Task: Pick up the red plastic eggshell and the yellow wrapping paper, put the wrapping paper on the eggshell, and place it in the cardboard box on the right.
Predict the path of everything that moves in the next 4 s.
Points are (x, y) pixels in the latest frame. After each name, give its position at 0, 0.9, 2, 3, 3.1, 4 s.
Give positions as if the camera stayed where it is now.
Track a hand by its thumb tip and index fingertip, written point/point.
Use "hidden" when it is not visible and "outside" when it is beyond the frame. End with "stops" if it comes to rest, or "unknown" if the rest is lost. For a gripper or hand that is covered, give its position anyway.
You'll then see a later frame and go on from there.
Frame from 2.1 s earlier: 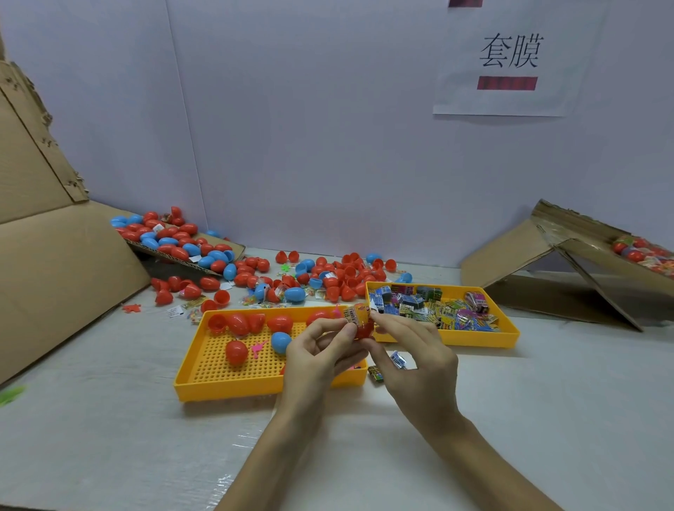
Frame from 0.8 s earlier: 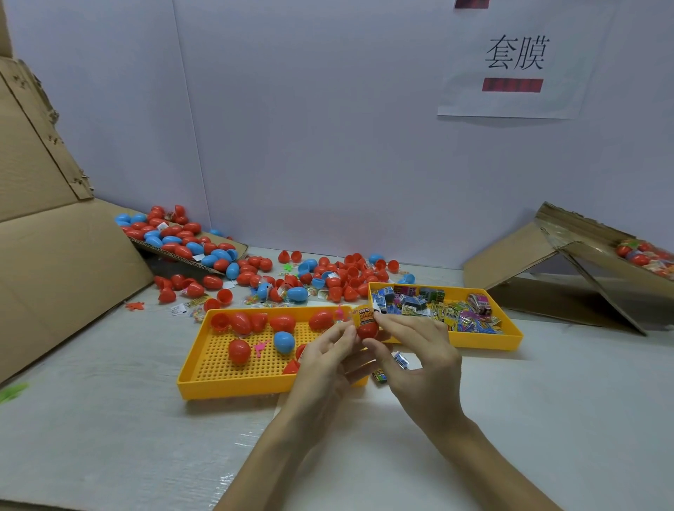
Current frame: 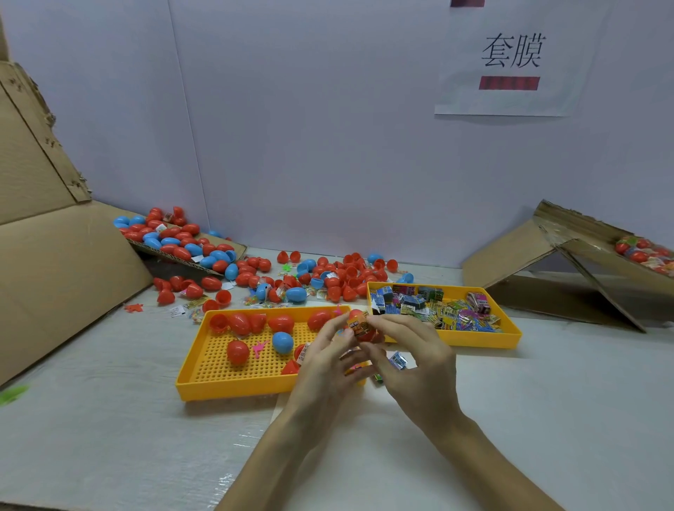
red plastic egg: (361, 327) (356, 332) (362, 338) (358, 335) (359, 335) (410, 309)
yellow printed wrapper sleeve: (361, 328) (353, 322) (360, 328) (355, 330) (355, 332) (415, 312)
left hand: (357, 325)/(366, 313) (349, 321)/(360, 309) (358, 327)/(362, 309) (370, 340)/(356, 314) (374, 342)/(356, 320) (405, 372)/(408, 339)
right hand: (366, 339)/(371, 314) (360, 343)/(365, 313) (376, 337)/(376, 331) (369, 345)/(373, 331) (360, 355)/(360, 316) (424, 295)/(399, 307)

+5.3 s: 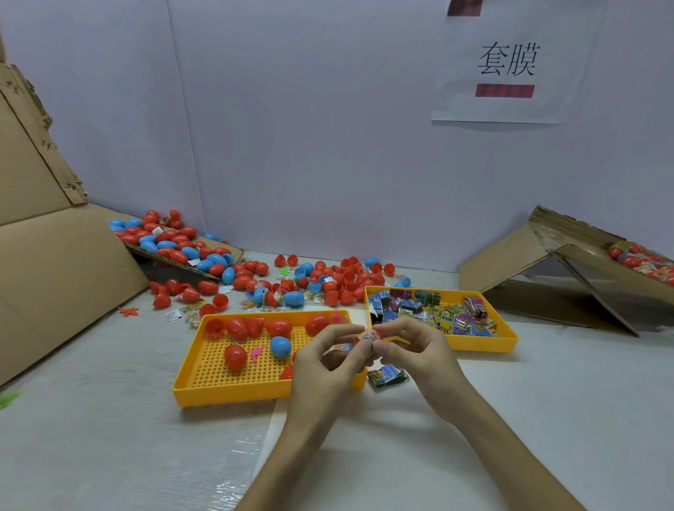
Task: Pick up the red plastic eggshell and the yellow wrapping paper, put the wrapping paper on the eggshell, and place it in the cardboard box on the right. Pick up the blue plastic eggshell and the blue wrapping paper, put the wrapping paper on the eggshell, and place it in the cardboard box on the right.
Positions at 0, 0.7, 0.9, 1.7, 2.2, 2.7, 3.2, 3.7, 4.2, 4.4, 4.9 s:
red plastic egg: (369, 341) (365, 346) (366, 346) (367, 345) (427, 298) (494, 226) (616, 247) hidden hidden hidden hidden
yellow printed wrapper sleeve: (369, 338) (369, 343) (371, 342) (369, 345) (429, 304) (494, 225) (616, 246) hidden hidden hidden hidden
blue printed wrapper sleeve: (388, 374) (388, 374) (388, 374) (388, 374) (399, 378) (407, 380) (402, 397) (391, 388) (393, 389) (398, 388) (410, 355)
small stack of printed wrappers: (385, 379) (385, 379) (385, 379) (385, 379) (398, 382) (408, 385) (402, 404) (400, 402) (400, 396) (401, 395) (395, 394)
left hand: (370, 339)/(365, 326) (377, 347)/(373, 329) (375, 346)/(373, 329) (364, 334)/(371, 331) (401, 398)/(411, 363) (394, 403)/(421, 390) (384, 400)/(414, 362) (386, 385)/(401, 343) (394, 390)/(398, 357) (394, 391)/(398, 366) (411, 375)/(399, 352)
right hand: (372, 344)/(371, 330) (375, 345)/(374, 337) (374, 341)/(373, 337) (373, 354)/(369, 333) (427, 309)/(437, 303) (505, 229)/(486, 229) (401, 347)/(399, 356) (391, 389)/(382, 366) (386, 375)/(397, 380) (389, 374)/(394, 379) (412, 345)/(410, 345)

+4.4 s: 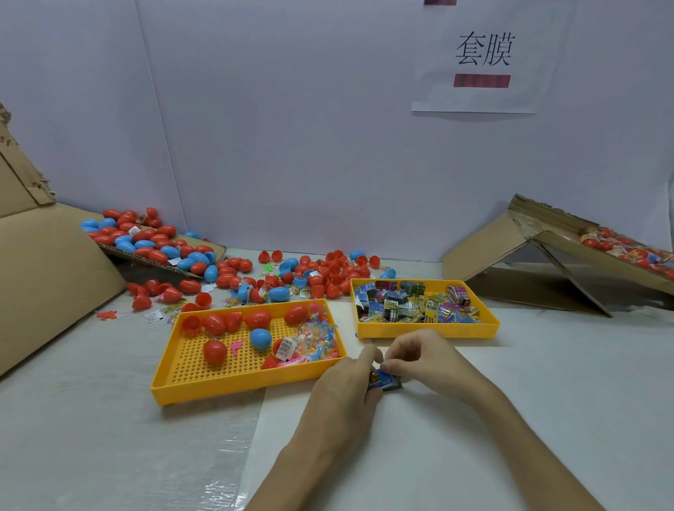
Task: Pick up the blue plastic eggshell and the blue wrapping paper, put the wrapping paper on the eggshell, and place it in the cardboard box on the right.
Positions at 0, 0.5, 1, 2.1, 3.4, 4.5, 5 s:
blue plastic egg: (260, 339) (260, 339) (260, 339) (260, 339) (260, 339) (260, 339) (273, 329)
blue printed wrapper sleeve: (384, 377) (395, 344) (374, 343) (379, 354) (367, 354) (375, 354) (390, 335)
left hand: (382, 381)/(385, 356) (398, 364)/(386, 342) (374, 346)/(378, 354) (366, 349)/(375, 360) (354, 347)/(353, 349) (363, 347)/(363, 343) (279, 317)/(284, 320)
right hand: (377, 365)/(382, 370) (398, 334)/(396, 335) (374, 346)/(376, 350) (379, 353)/(374, 324) (375, 363)/(366, 332) (373, 351)/(360, 323) (391, 335)/(381, 312)

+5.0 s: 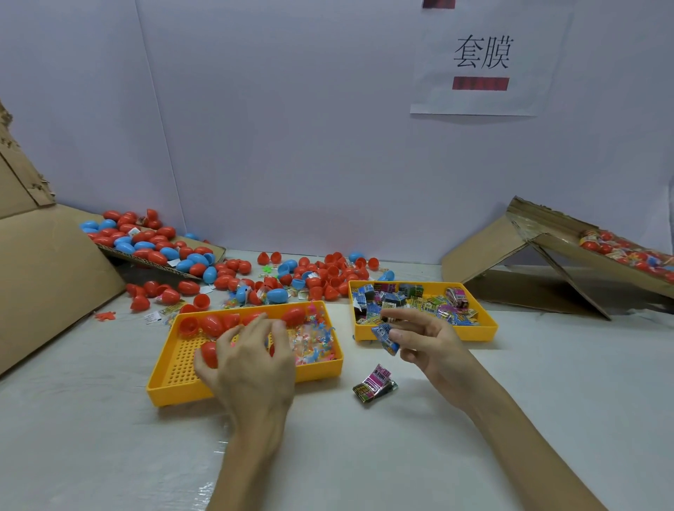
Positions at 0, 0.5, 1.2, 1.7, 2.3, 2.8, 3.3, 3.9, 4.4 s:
blue plastic egg: (267, 332) (278, 323) (339, 334) (341, 341) (346, 347) (345, 347) (349, 355) stops
blue printed wrapper sleeve: (385, 337) (382, 337) (366, 331) (362, 336) (360, 346) (361, 342) (360, 351) stops
left hand: (275, 319)/(280, 322) (294, 328)/(285, 308) (325, 325)/(332, 319) (331, 329)/(335, 335) (337, 333)/(336, 342) (335, 331)/(338, 326) (346, 337)/(341, 351) (346, 336)/(339, 350) (351, 339)/(353, 336)
right hand: (387, 337)/(378, 314) (383, 335)/(377, 314) (391, 335)/(370, 306) (389, 331)/(364, 310) (385, 333)/(359, 319) (377, 343)/(368, 322) (368, 356)/(365, 338) (368, 357)/(366, 342) (369, 358)/(368, 344)

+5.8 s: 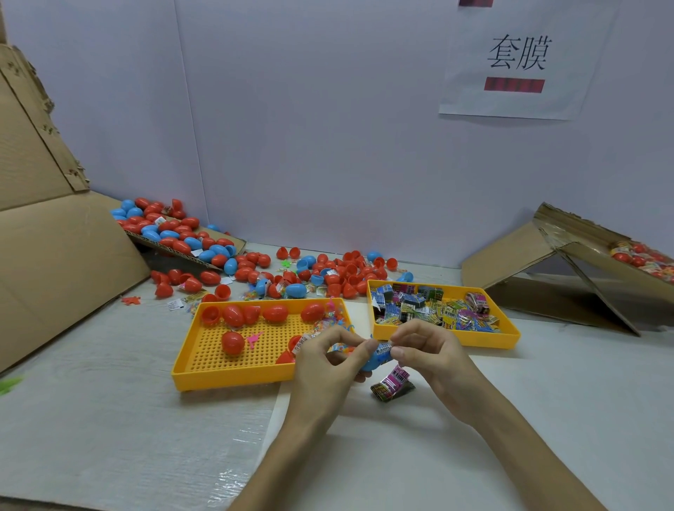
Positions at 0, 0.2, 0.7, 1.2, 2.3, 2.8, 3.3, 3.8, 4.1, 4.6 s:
blue plastic egg: (375, 356) (380, 353) (382, 352) (375, 340) (369, 334) stops
blue printed wrapper sleeve: (382, 352) (387, 349) (389, 347) (380, 333) (370, 323) (363, 322) (363, 324) (362, 324) (366, 326) (366, 331)
left hand: (378, 339)/(369, 350) (373, 343)/(373, 344) (384, 347)/(391, 335) (375, 340)/(377, 324) (368, 338)/(358, 318) (362, 328)/(371, 327) (363, 329)/(370, 329) (361, 326)/(377, 329) (363, 327)/(383, 332) (363, 325)/(378, 327)
right hand: (390, 352)/(389, 343) (394, 348)/(393, 339) (392, 347)/(394, 337) (385, 341)/(396, 330) (376, 349)/(380, 328) (378, 348)/(379, 324) (376, 351)/(377, 322) (374, 348)/(377, 319) (378, 347)/(381, 328) (375, 350)/(375, 323)

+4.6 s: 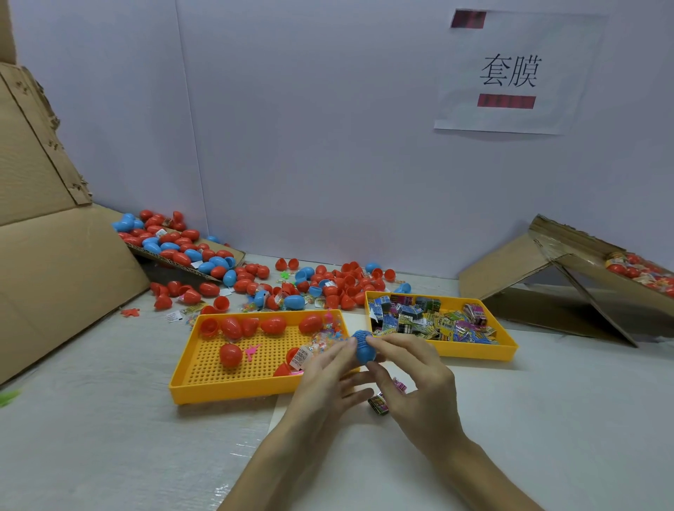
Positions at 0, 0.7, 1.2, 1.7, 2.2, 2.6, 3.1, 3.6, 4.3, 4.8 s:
blue plastic egg: (362, 348) (363, 349) (360, 350) (359, 350) (361, 350) (361, 351) (359, 351) (357, 355) (361, 352) (376, 356)
blue printed wrapper sleeve: (362, 343) (363, 345) (361, 349) (362, 347) (361, 347) (360, 345) (359, 347) (357, 350) (360, 348) (376, 353)

